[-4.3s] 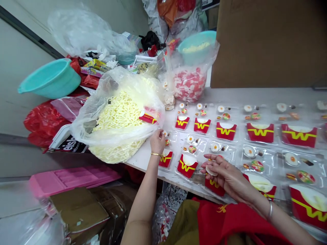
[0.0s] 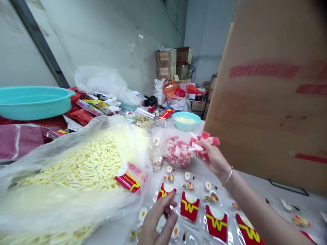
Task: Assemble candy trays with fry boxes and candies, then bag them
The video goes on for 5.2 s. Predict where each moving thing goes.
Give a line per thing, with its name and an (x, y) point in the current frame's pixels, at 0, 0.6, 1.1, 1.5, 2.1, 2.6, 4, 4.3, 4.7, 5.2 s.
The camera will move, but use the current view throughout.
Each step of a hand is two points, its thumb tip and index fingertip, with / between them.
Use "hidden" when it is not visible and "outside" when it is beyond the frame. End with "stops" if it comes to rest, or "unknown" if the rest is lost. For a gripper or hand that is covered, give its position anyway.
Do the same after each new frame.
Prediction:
handful of red and pink popsicle candies: (203, 144) (226, 218) (230, 224) (233, 228) (240, 238) (241, 240) outside outside outside outside
red and pink popsicle candy: hidden hidden hidden (204, 203) (194, 176) (196, 179) stops
left hand: (174, 215)/(172, 195) (185, 188)/(183, 188) (181, 175)/(180, 176) (215, 199)/(211, 202) (202, 178)/(201, 180) (204, 187)/(202, 187) (194, 185)/(199, 184) (196, 191)/(203, 188) (237, 210)/(238, 206) (267, 197)/(264, 195)
right hand: (198, 141)/(199, 141) (223, 210)/(220, 212) unknown

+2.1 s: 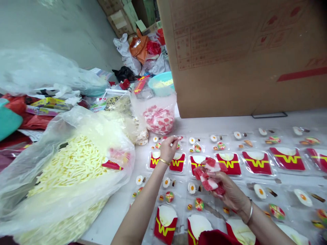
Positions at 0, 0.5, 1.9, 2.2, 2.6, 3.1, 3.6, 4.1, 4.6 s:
handful of red and pink popsicle candies: (209, 176) (210, 178) (225, 187) (222, 190) (223, 191) (245, 194) (263, 188) (283, 188) (315, 188)
red and pink popsicle candy: hidden hidden hidden hidden hidden hidden hidden (269, 153) (248, 138)
left hand: (179, 140)/(180, 141) (183, 146)/(183, 146) (174, 148)/(180, 144) (178, 151)/(184, 146) (207, 157)/(210, 153) (236, 137)/(234, 136) (233, 133)/(231, 129) (287, 146)/(279, 149) (261, 138)/(258, 139)
right hand: (209, 173)/(208, 174) (208, 175)/(210, 180) (224, 180)/(223, 183) (221, 182)/(218, 185) (220, 186)/(214, 186) (243, 181)/(230, 174) (260, 182)/(247, 171) (281, 179)/(265, 171) (320, 180)/(304, 168)

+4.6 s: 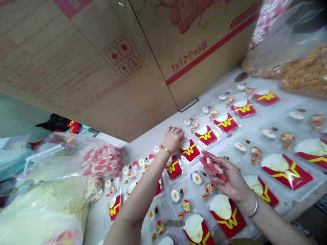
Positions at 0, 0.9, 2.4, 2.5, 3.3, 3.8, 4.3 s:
handful of red and pink popsicle candies: (213, 167) (212, 165) (252, 135) (256, 136) (278, 134) (291, 133) (287, 124)
red and pink popsicle candy: (182, 137) (199, 113) (199, 113) (199, 113) (199, 113) hidden hidden
red and pink popsicle candy: hidden hidden (234, 112) (223, 99) (235, 93) hidden hidden
red and pink popsicle candy: hidden hidden hidden hidden (262, 119) (234, 81) (228, 86)
left hand: (184, 137)/(184, 137) (207, 154)/(207, 150) (235, 116)/(227, 118) (226, 104)/(221, 105) (269, 116)/(255, 121) (238, 81)/(236, 80) (234, 87)/(227, 81)
right hand: (212, 160)/(206, 153) (210, 158)/(208, 143) (256, 127)/(256, 123) (260, 126)/(260, 123) unknown

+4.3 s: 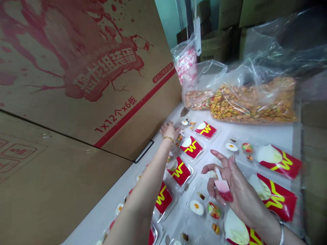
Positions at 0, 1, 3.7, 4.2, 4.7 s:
left hand: (180, 128)/(173, 123) (192, 113)/(194, 113) unknown
right hand: (231, 158)/(213, 151) (238, 157)/(220, 157) unknown

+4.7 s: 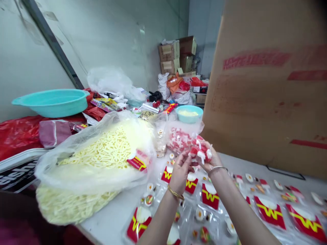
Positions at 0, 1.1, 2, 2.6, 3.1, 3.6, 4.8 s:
handful of red and pink popsicle candies: (201, 150) (239, 242) outside outside outside outside outside
left hand: (191, 156)/(191, 153) (175, 228)/(178, 214) (187, 219)/(194, 217) (180, 222)/(193, 217) (182, 222)/(195, 219) (185, 222)/(197, 220) (230, 236)/(232, 236)
right hand: (199, 141)/(201, 139) (237, 231)/(234, 224) (249, 242)/(242, 226) (249, 243)/(239, 225) outside/(231, 233) outside/(231, 242) outside

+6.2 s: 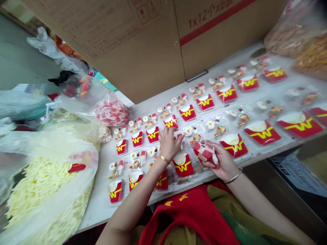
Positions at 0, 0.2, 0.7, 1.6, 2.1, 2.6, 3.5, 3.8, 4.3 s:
handful of red and pink popsicle candies: (204, 152) (207, 149) (227, 147) (249, 130) (266, 125) (262, 130) (278, 121) (282, 120) (283, 110)
left hand: (185, 137)/(181, 133) (200, 141)/(198, 143) (202, 123)/(201, 121) (250, 141)/(250, 130) (251, 130)/(260, 120) (230, 122)/(231, 121) (260, 106)/(253, 108) (258, 97)/(256, 97) (287, 102)/(277, 105)
right hand: (206, 143)/(205, 143) (208, 141)/(206, 140) (232, 135)/(227, 137) (263, 124)/(259, 124) (282, 122)/(276, 122) (274, 127)/(271, 128) (281, 117)/(276, 119) (282, 118)/(278, 116) (289, 109)/(289, 107)

